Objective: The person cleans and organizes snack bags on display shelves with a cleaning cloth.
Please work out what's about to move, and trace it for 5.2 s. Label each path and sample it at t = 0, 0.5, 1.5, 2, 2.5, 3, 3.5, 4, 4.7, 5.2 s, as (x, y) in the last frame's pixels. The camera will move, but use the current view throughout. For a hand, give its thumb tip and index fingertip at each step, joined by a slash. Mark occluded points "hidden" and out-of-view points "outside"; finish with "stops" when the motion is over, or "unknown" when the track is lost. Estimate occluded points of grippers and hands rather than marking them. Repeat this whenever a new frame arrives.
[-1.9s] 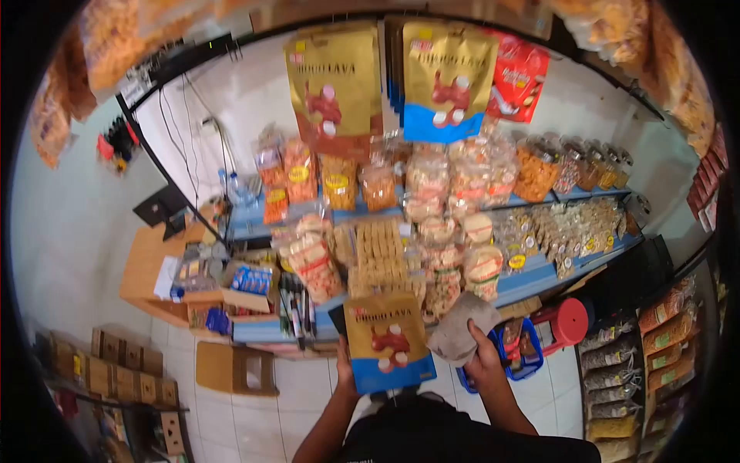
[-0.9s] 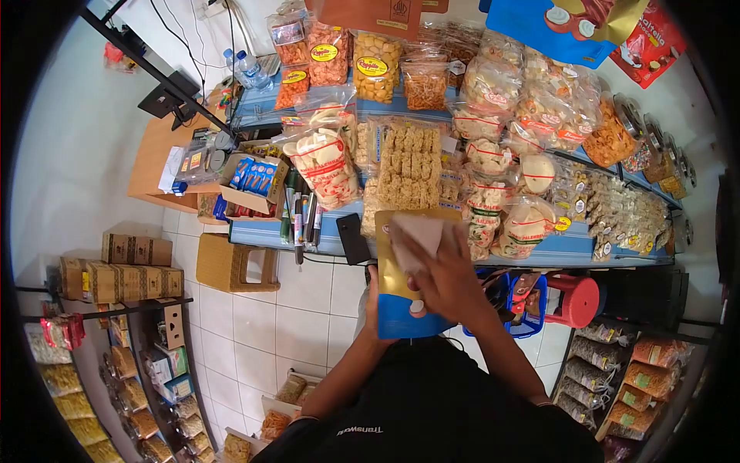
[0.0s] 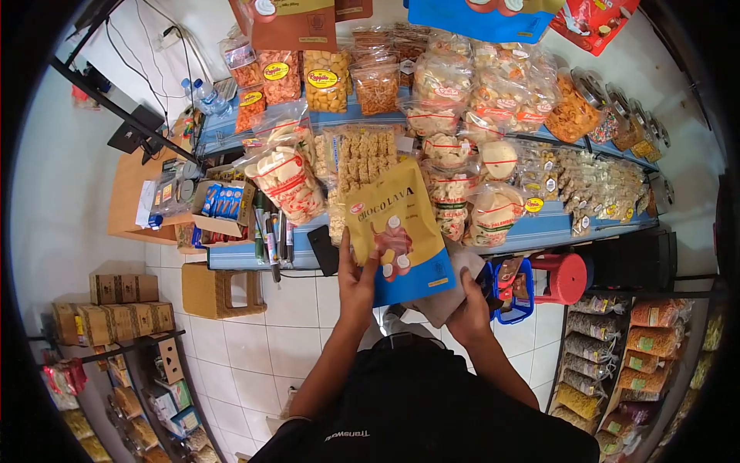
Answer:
grey cleaning cloth: (449, 289) (396, 306) (431, 247) (541, 156) (513, 110) (522, 115) (497, 91) (507, 116) (491, 262) (503, 328)
gold and blue Choco Lava pouch: (399, 235) (383, 247) (371, 179) outside outside outside outside outside outside outside
left hand: (377, 252)/(360, 227) (363, 268)/(391, 260) (399, 251)/(370, 190) outside outside outside outside (448, 36)/outside (519, 215)/(545, 195) (453, 315)/(456, 309)
right hand: (464, 272)/(440, 260) (395, 333)/(377, 297) (418, 309)/(418, 246) (598, 92)/(585, 59) (561, 58)/(555, 34) (569, 59)/(560, 37) (529, 59)/(518, 50) (527, 106)/(517, 94) (505, 259)/(501, 246) (511, 324)/(517, 327)

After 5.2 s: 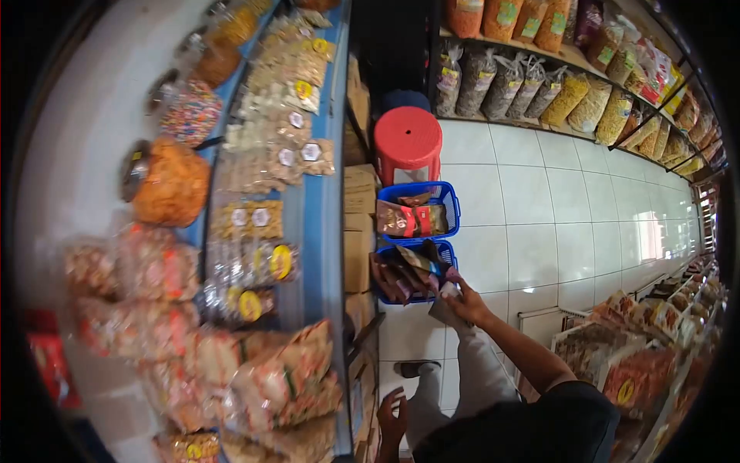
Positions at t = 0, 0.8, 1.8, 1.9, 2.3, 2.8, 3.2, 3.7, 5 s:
grey cleaning cloth: (446, 307) (440, 222) (444, 220) (442, 217) (448, 242) outside outside outside outside
gold and blue Choco Lava pouch: hidden (433, 221) (437, 219) (436, 214) (442, 237) outside outside outside outside
left hand: (405, 399)/(401, 390) (463, 364)/(462, 365) (463, 357)/(458, 355) (466, 371)/(458, 370) (436, 372)/(427, 367) outside outside outside outside
right hand: (443, 296)/(451, 275) (438, 220)/(438, 216) (442, 213)/(441, 207) (440, 213)/(439, 208) (457, 254)/(456, 242) outside outside outside outside

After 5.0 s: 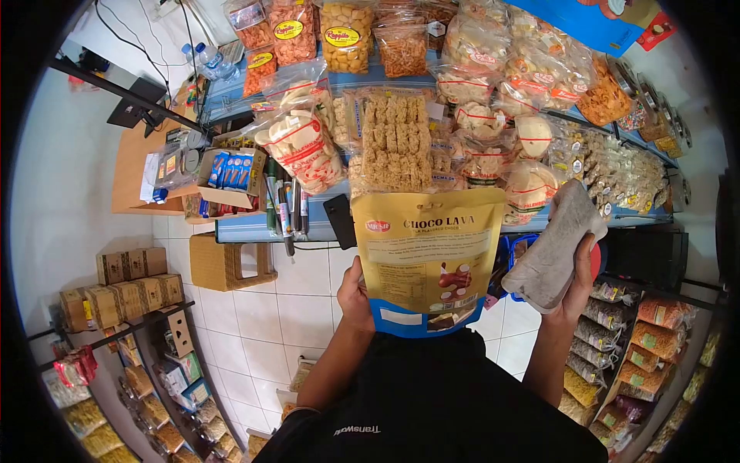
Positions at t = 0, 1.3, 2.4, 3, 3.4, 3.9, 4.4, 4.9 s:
grey cleaning cloth: (555, 249) (427, 216) (455, 218) (416, 300) (481, 249) (507, 256) (413, 293) (534, 199)
gold and blue Choco Lava pouch: (427, 264) (424, 271) (417, 266) (399, 240) (440, 237) (423, 237) (421, 215) (460, 240)
left hand: (345, 259)/(378, 242) (380, 251)/(424, 231) (369, 249)/(419, 233) (434, 257)/(417, 234) (425, 259)/(400, 220) (373, 247)/(402, 224) (350, 241)/(395, 221) (399, 246)/(459, 212)
right hand: (588, 239)/(571, 216) (432, 248)/(418, 212) (461, 252)/(440, 220) (415, 343)/(399, 294) (459, 298)/(467, 247) (505, 266)/(494, 242) (422, 332)/(395, 302) (516, 255)/(526, 187)

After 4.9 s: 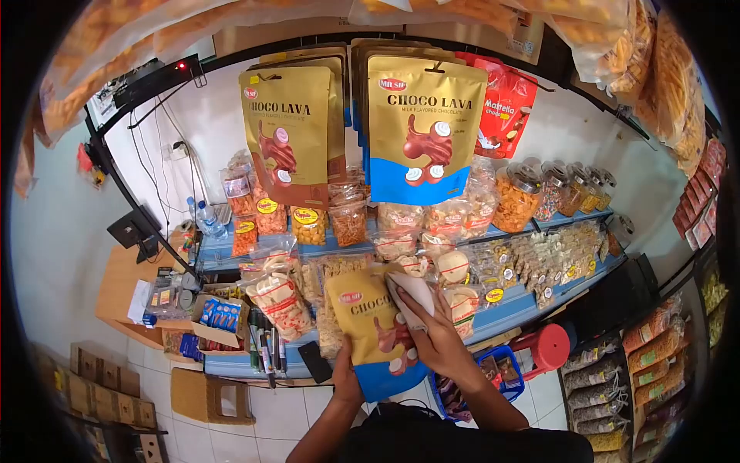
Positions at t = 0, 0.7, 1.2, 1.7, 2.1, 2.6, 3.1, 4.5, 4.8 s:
grey cleaning cloth: (412, 297) (489, 291) (505, 156) (492, 153) (499, 199) (481, 201) (475, 228) (452, 229) (443, 231)
gold and blue Choco Lava pouch: (379, 330) (413, 268) (429, 134) (427, 135) (426, 130) (422, 134) (419, 134) (437, 146) (433, 147)
left hand: (345, 335)/(378, 318) (358, 263)/(377, 240) (388, 116)/(390, 73) (393, 125)/(392, 89) (401, 172)/(381, 135) (420, 196)/(370, 147) (410, 213)/(362, 160) (366, 153)/(384, 144) (379, 144)/(397, 138)
right hand: (413, 330)/(403, 292) (486, 287)/(476, 273) (477, 138)/(483, 129) (466, 143)/(469, 133) (504, 196)/(509, 192) (476, 193)/(480, 173) (505, 220)/(491, 210) (490, 204)/(475, 192) (484, 203)/(466, 192)

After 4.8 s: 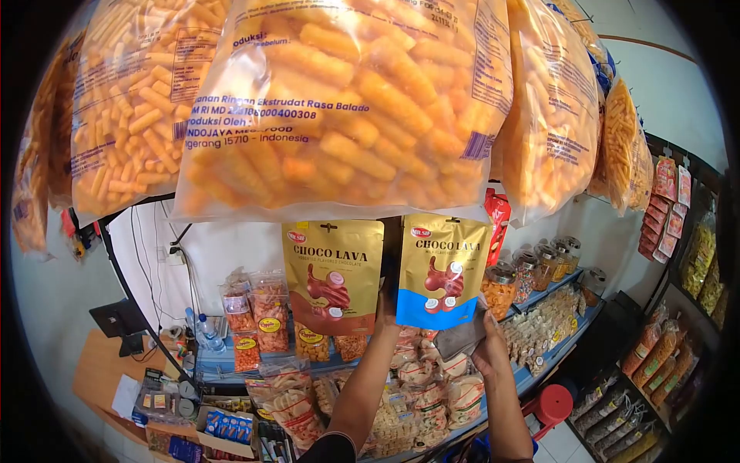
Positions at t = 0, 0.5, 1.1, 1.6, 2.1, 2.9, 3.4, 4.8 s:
grey cleaning cloth: (460, 337) (468, 325) (472, 318) hidden hidden hidden hidden (478, 296)
gold and blue Choco Lava pouch: (441, 272) (442, 272) (433, 272) (433, 280) (424, 275) (428, 277) (430, 280) (420, 276)
left hand: (391, 272)/(404, 265) (377, 263)/(390, 267) (379, 259)/(395, 253) (383, 289)/(395, 279) unknown
right hand: (490, 309)/(473, 304) (487, 293)/(475, 288) (486, 284)/(473, 280) (470, 279)/(471, 262) (449, 271)/(447, 252) (466, 265)/(466, 255) (455, 282)/(451, 268) (464, 272)/(463, 265)

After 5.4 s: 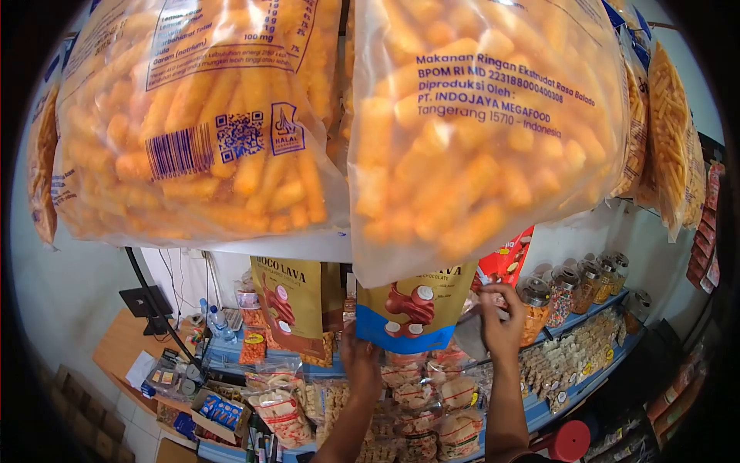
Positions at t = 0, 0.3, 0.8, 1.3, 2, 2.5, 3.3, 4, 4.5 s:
grey cleaning cloth: (474, 332) (459, 351) (460, 328) (465, 361) (448, 414) outside outside outside outside
gold and blue Choco Lava pouch: (412, 301) (406, 305) (410, 290) (411, 277) (408, 279) (408, 273) hidden hidden hidden
left hand: (362, 332)/(361, 321) (369, 335)/(363, 328) (388, 331)/(376, 322) (395, 334)/(372, 315) (392, 351)/(370, 324) outside outside outside outside
right hand: (479, 299)/(481, 290) (452, 315)/(454, 301) (456, 288)/(457, 285) (453, 326)/(467, 290) (449, 388)/(456, 369) outside outside outside outside

